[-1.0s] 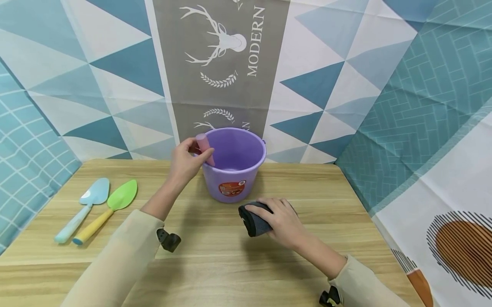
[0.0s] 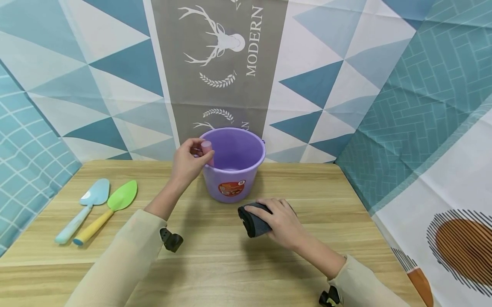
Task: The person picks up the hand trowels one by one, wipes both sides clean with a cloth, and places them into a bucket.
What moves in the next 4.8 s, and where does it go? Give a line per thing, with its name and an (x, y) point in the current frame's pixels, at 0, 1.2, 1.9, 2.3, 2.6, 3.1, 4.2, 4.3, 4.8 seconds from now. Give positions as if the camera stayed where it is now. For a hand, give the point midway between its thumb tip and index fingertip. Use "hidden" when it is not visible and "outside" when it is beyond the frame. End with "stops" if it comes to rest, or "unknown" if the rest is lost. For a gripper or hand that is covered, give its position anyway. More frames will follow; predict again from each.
left hand: (203, 148) (205, 152) (207, 155) (207, 156) (207, 156) (208, 156) (201, 154) (200, 155) (185, 159)

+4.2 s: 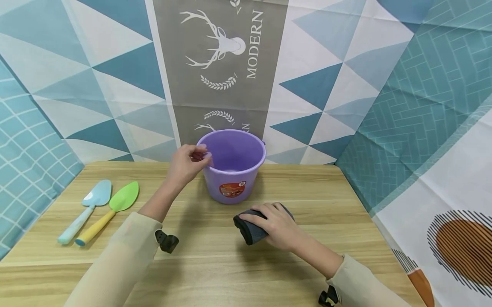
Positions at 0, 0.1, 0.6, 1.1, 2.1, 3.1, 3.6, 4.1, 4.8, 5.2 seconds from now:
left hand: (202, 155) (201, 156) (186, 161) (165, 169) (121, 192) (99, 209) (98, 214) (96, 219) (99, 218) (101, 218)

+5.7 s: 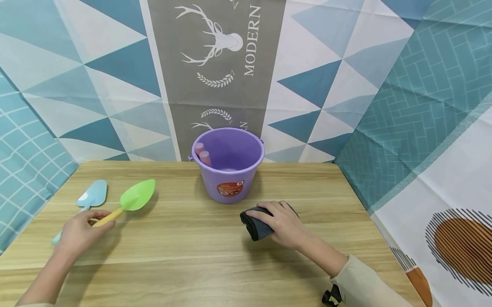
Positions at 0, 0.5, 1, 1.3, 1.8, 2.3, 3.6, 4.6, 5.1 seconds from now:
green trowel with yellow handle: (120, 211) (133, 213) (144, 217) (152, 218) (166, 221) (179, 224) (211, 229) (209, 228) (215, 230)
dark gray folded cloth: (267, 221) (267, 219) (265, 219) (264, 219) (262, 219) (260, 217) (252, 215) (266, 210) (261, 211)
left hand: (105, 220) (117, 223) (127, 225) (135, 227) (149, 230) (163, 235) (197, 237) (194, 236) (199, 237)
right hand: (251, 222) (250, 221) (248, 221) (248, 220) (245, 219) (243, 218) (228, 218) (240, 208) (235, 208)

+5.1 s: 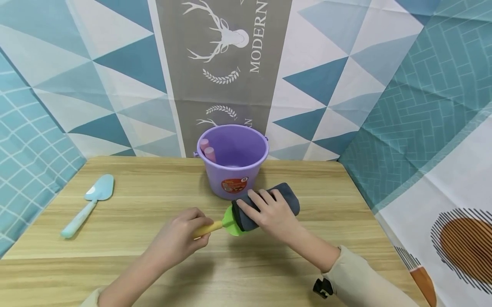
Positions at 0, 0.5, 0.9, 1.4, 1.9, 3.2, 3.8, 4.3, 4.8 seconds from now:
dark gray folded cloth: (265, 207) (278, 205) (261, 216) (272, 210) (271, 212) (272, 210) (277, 206) (264, 206) (264, 207)
right hand: (239, 204) (252, 200) (234, 214) (245, 208) (243, 208) (246, 206) (252, 202) (237, 203) (236, 205)

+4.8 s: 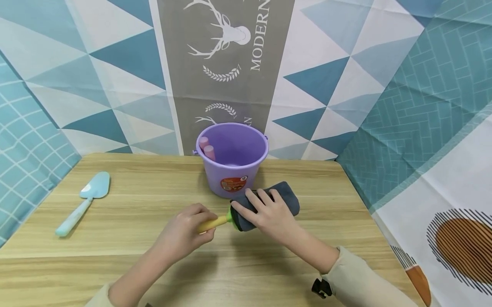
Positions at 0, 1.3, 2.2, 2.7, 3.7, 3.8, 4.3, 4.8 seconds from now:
green trowel with yellow handle: (225, 219) (221, 205) (230, 197) (229, 201) (227, 202) (230, 204) (226, 201) (226, 204)
dark gray folded cloth: (264, 206) (279, 193) (259, 205) (275, 185) (271, 186) (269, 184) (253, 200) (262, 193)
left hand: (209, 227) (205, 217) (217, 210) (216, 213) (213, 215) (214, 216) (212, 214) (211, 216)
right hand: (236, 204) (269, 182) (250, 196) (268, 176) (264, 179) (264, 175) (246, 194) (256, 187)

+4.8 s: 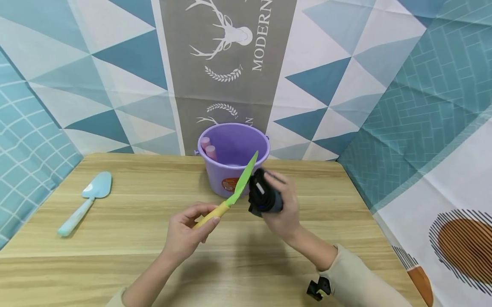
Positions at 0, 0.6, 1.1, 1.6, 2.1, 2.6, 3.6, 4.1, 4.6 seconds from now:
green trowel with yellow handle: (228, 204) (231, 206) (227, 207) (229, 214) (232, 214) (226, 208) (220, 198) (228, 199) (225, 196)
dark gray folded cloth: (264, 193) (259, 202) (265, 196) (264, 197) (247, 222) (266, 194) (254, 200) (258, 196) (249, 209)
left hand: (213, 216) (217, 217) (213, 219) (214, 225) (217, 225) (212, 221) (208, 211) (215, 212) (213, 208)
right hand: (258, 187) (252, 191) (257, 187) (253, 185) (234, 208) (259, 185) (244, 191) (249, 187) (240, 204)

